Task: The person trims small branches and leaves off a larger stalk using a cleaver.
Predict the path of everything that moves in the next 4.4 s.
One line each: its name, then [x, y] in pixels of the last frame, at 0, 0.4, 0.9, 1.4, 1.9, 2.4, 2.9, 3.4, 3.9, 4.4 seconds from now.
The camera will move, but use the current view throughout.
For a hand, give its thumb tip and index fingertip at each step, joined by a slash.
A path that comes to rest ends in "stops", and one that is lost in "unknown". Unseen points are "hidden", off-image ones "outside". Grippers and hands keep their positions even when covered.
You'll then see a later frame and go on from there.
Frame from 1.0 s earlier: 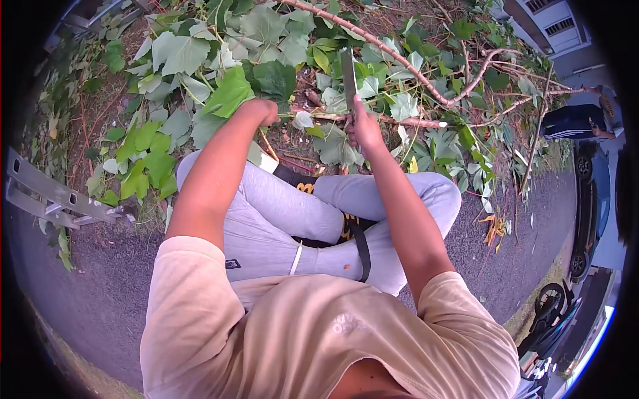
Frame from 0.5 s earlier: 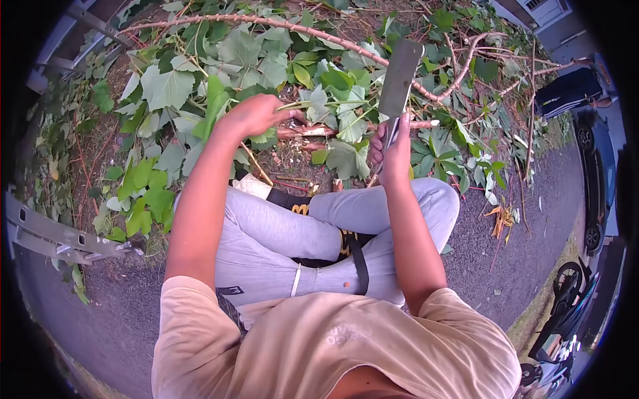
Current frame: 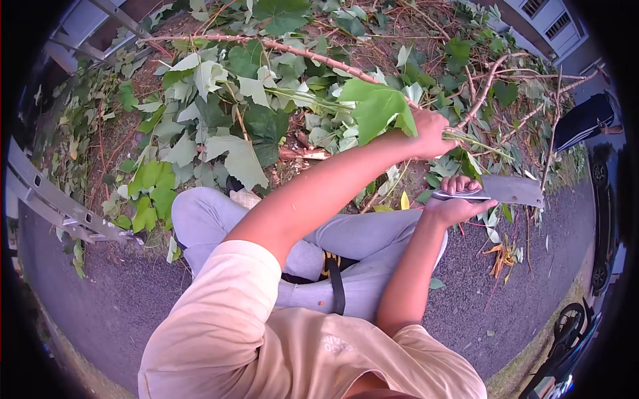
steel cleaver: [499, 191] [464, 145] [377, 118] [326, 124] [431, 105] [316, 145] [324, 122] [377, 96] [502, 171] [391, 106]
thin stems with a large bright green leaf: [377, 107] [377, 126] [361, 134] [361, 134] [361, 134] [361, 134] [361, 134] hidden hidden hidden
long green stems with pale leaves: hidden [284, 110] [279, 113] [277, 126] [317, 134] [286, 156] [286, 161] [298, 127] [435, 135] [429, 156]
left hand: [451, 142]/[438, 132] [406, 186]/[419, 162] [232, 106]/[231, 101] [234, 113]/[228, 100] [273, 139]/[266, 139] [264, 156]/[259, 154] [263, 161]/[260, 157] [271, 136]/[273, 138] [418, 135]/[421, 124] [296, 135]/[297, 129]
right hand: [497, 203]/[470, 186] [464, 163]/[437, 163] [369, 136]/[361, 154] [327, 140]/[337, 153] [410, 126]/[406, 144] [324, 160]/[332, 176] [328, 147]/[329, 167] [392, 124]/[367, 141] [496, 184]/[472, 166] [394, 128]/[374, 142]

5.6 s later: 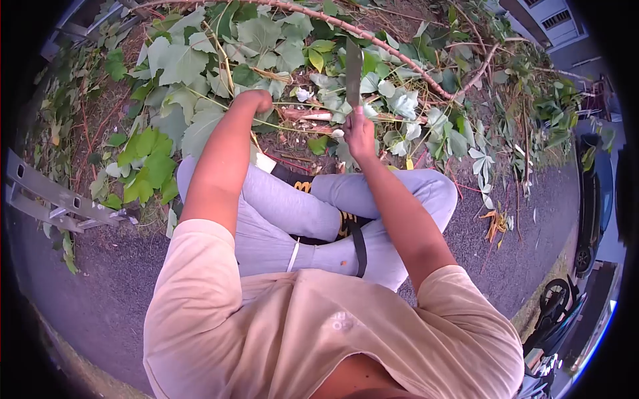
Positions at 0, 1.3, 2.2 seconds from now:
steel cleaver: [353, 77] [350, 89] [488, 95]
left hand: [262, 106]/[260, 105] [267, 86]/[264, 97] [403, 92]/[397, 83]
right hand: [354, 107]/[347, 130] [359, 102]/[347, 125] [483, 114]/[460, 112]

